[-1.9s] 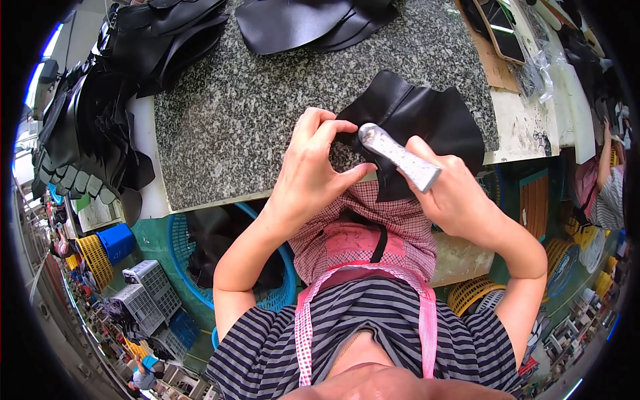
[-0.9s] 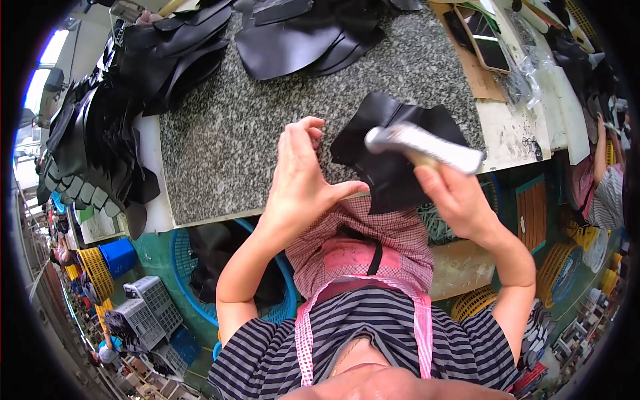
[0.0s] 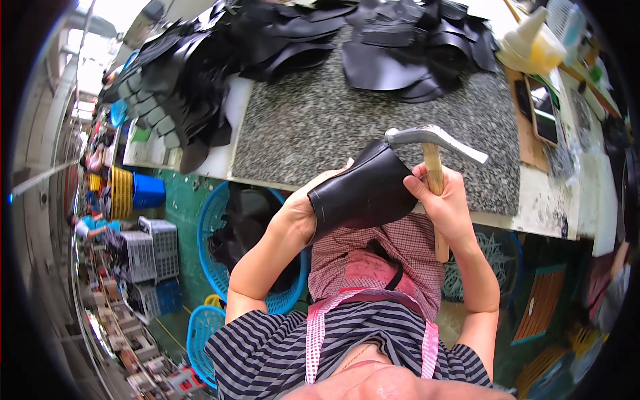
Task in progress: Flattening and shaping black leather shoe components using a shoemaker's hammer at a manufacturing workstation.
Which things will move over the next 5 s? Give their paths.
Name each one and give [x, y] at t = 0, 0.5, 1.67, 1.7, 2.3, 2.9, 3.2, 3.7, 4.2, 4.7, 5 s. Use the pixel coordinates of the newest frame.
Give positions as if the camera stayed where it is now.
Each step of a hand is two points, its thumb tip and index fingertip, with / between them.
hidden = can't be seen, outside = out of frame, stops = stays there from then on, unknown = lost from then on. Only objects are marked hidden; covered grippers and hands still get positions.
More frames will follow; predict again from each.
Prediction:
shoemaker's hammer with wooden handle: [431, 150] [363, 164] [451, 74] [450, 64] [427, 36] [450, 190] [451, 194] [471, 156] [465, 152] [434, 176] [422, 179]
black leather shoe upper: [364, 192] [314, 222] hidden hidden hidden hidden hidden hidden hidden hidden hidden
black leather shoe upper: [385, 60] [385, 60] [376, 60] [381, 56] [417, 146] [409, 200] [407, 193] [412, 189] [410, 190] [400, 189] [398, 189]
left hand: [336, 158]/[353, 166] [281, 217]/[300, 204] [399, 57]/[384, 32] [402, 52]/[387, 28] [369, 121]/[368, 100] [402, 175]/[410, 163] [399, 171]/[398, 158] [400, 171]/[397, 159] [399, 171]/[396, 158] [385, 183]/[384, 165] [385, 183]/[384, 166]
right hand: [403, 178]/[412, 181] [348, 193]/[358, 197] [451, 92]/[450, 104] [449, 75]/[449, 90] [428, 45]/[434, 54] [451, 203]/[441, 191] [449, 204]/[441, 194] [459, 173]/[456, 168] [454, 170]/[459, 159] [435, 188]/[441, 182] [428, 189]/[432, 183]

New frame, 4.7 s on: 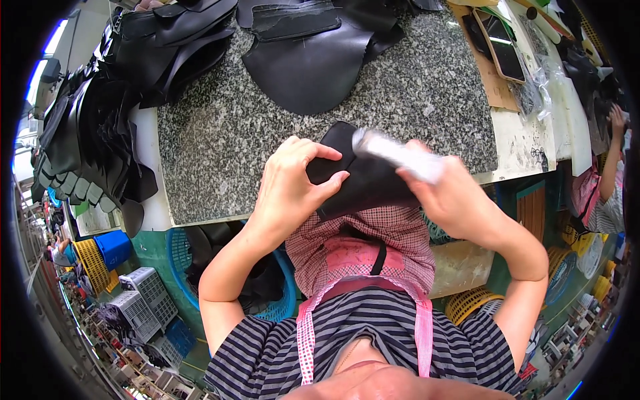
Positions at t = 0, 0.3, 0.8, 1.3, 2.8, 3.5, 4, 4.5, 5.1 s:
shoemaker's hammer with wooden handle: [398, 156] [384, 162] [392, 143] [383, 175] [428, 139] [426, 146] [425, 138] [411, 162] [417, 152]
black leather shoe upper: [360, 178] [358, 179] [358, 173] [352, 179] [366, 173] [408, 160] [406, 158] [414, 146] [397, 159]
left hand: [340, 175]/[332, 155] [340, 175]/[332, 156] [328, 184]/[320, 175] [327, 186]/[323, 174] [337, 178]/[331, 166] [361, 161]/[356, 150] [363, 166]/[352, 154] [368, 165]/[357, 149] [347, 168]/[343, 155]
right hand: [402, 171]/[408, 160] [395, 173]/[397, 162] [398, 161]/[397, 153] [389, 188]/[388, 174] [426, 159]/[425, 147] [424, 163]/[426, 156] [427, 160]/[425, 157] [417, 178]/[418, 169] [411, 169]/[405, 159]

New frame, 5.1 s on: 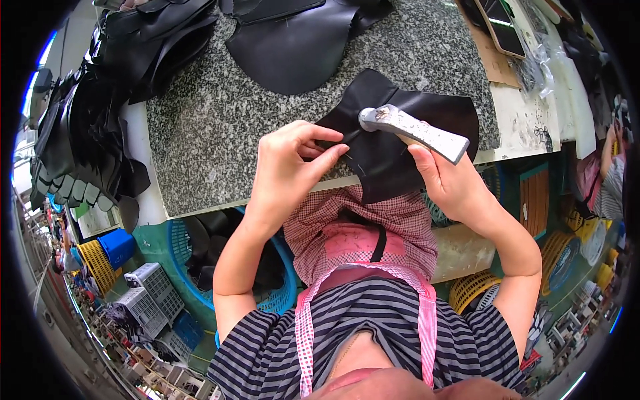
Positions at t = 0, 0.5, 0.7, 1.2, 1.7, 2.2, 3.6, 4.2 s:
shoemaker's hammer with wooden handle: [414, 130] [405, 149] [434, 120] [440, 157] [440, 160] [441, 156] [437, 148] [404, 156]
black leather shoe upper: [394, 138] [402, 125] [394, 138] [425, 124] [426, 125] [424, 125] [417, 131] [430, 125]
left hand: [340, 149]/[336, 136] [345, 147]/[340, 131] [345, 147]/[338, 131] [368, 146]/[368, 135] [359, 139]/[363, 128] [372, 153]/[365, 128] [366, 154]/[361, 115] [366, 152]/[361, 111]
right hand: [408, 148]/[402, 138] [405, 167]/[410, 154] [416, 142]/[417, 134] [438, 172]/[442, 165] [438, 173]/[440, 163] [441, 172]/[442, 162] [436, 162]/[431, 146] [408, 170]/[414, 154]

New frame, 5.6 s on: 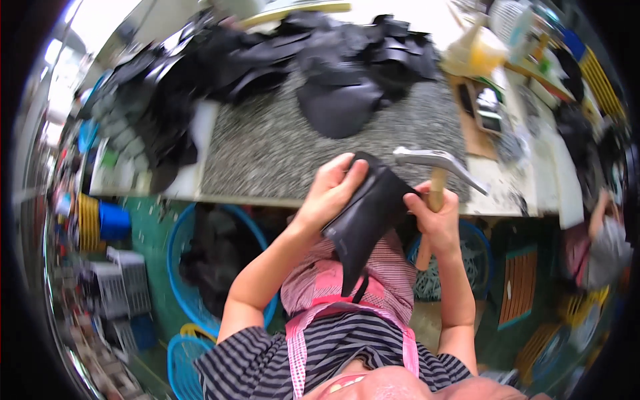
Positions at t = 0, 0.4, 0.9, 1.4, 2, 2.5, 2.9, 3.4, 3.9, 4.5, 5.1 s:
shoemaker's hammer with wooden handle: [438, 172] [408, 170] [395, 174] [386, 188] [400, 171] [396, 86] [448, 159] [413, 213] [416, 198] [401, 185] [421, 170]
black leather shoe upper: [368, 212] [328, 229] [326, 226] [243, 268] hidden hidden hidden hidden hidden hidden hidden
black leather shoe upper: [338, 100] [338, 100] [338, 100] [338, 100] [338, 100] [337, 123] [380, 206] [373, 202] [373, 198] stops
left hand: [365, 160]/[371, 171] [323, 172]/[363, 191] [304, 203]/[325, 203] [210, 261]/[211, 259] [244, 187]/[239, 178] [330, 94]/[337, 83] [352, 185]/[351, 176] [367, 189]/[364, 177] [367, 183]/[362, 173] [362, 190]/[358, 177] [353, 192]/[348, 179]
right hand: [402, 196]/[411, 195] [372, 201]/[385, 200] [362, 201]/[374, 202] [365, 214]/[367, 209] [394, 181]/[392, 199] [393, 91]/[402, 110] [441, 175]/[431, 189] [402, 223]/[404, 206] [413, 209]/[409, 206] [401, 193]/[405, 191] [413, 189]/[409, 186]

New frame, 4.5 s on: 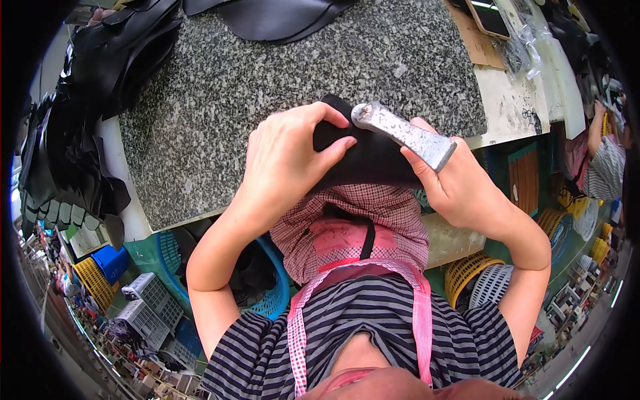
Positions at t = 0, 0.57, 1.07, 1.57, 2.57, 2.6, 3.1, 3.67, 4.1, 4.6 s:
shoemaker's hammer with wooden handle: [404, 134] [434, 112] [428, 85] [460, 79] [422, 109] [422, 108] [422, 94] [409, 120] [389, 163] [397, 162]
black leather shoe upper: [366, 154] [364, 149] [386, 135] [391, 129] [383, 131] [383, 131] [383, 128] [385, 129] [360, 135] [360, 136]
left hand: [345, 146]/[332, 127] [332, 152]/[320, 137] [363, 114]/[351, 99] [358, 122]/[351, 113] [348, 117]/[348, 100] [347, 115]/[349, 99] [352, 119]/[348, 99] [347, 122]/[344, 110] [311, 149]/[310, 139] [314, 155]/[309, 131]
right hand: [408, 149]/[411, 140] [429, 147]/[419, 139] [435, 104]/[433, 106] [445, 109]/[436, 105] [419, 128]/[410, 115] [419, 127]/[410, 115] [428, 115]/[414, 106] [416, 131]/[415, 121] [400, 182]/[400, 164] [398, 175]/[395, 166]

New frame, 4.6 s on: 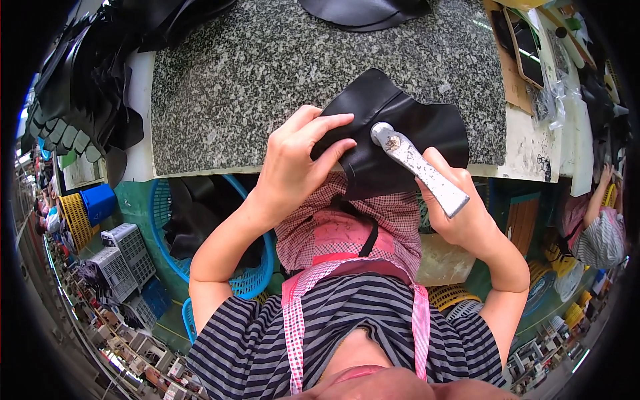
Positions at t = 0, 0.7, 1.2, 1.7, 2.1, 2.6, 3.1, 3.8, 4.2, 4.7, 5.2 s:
shoemaker's hammer with wooden handle: [420, 168] [440, 130] [410, 138] [403, 143] [404, 142] [426, 131] [396, 159] [396, 161] [409, 134] [374, 141] [357, 138]
black leather shoe upper: [392, 136] [383, 138] [388, 138] [381, 139] [375, 136] [371, 140] [382, 126] [375, 129] stops
left hand: [347, 141]/[349, 116] [348, 140]/[341, 125] [348, 141]/[344, 123] [333, 139]/[336, 128] [325, 135]/[334, 124] [332, 135]/[328, 121] [329, 140]/[329, 129] [324, 137]/[329, 112] [326, 139]/[332, 106] [325, 147]/[330, 107] [323, 140]/[338, 95]
right hand: [418, 181]/[417, 171] [433, 155]/[426, 143] [415, 161]/[418, 151] [406, 163]/[408, 156] [410, 161]/[408, 152] [414, 157]/[409, 134] [404, 179]/[408, 164] [397, 174]/[401, 168] [412, 163]/[407, 146] [388, 164]/[392, 151] [373, 160]/[378, 149]

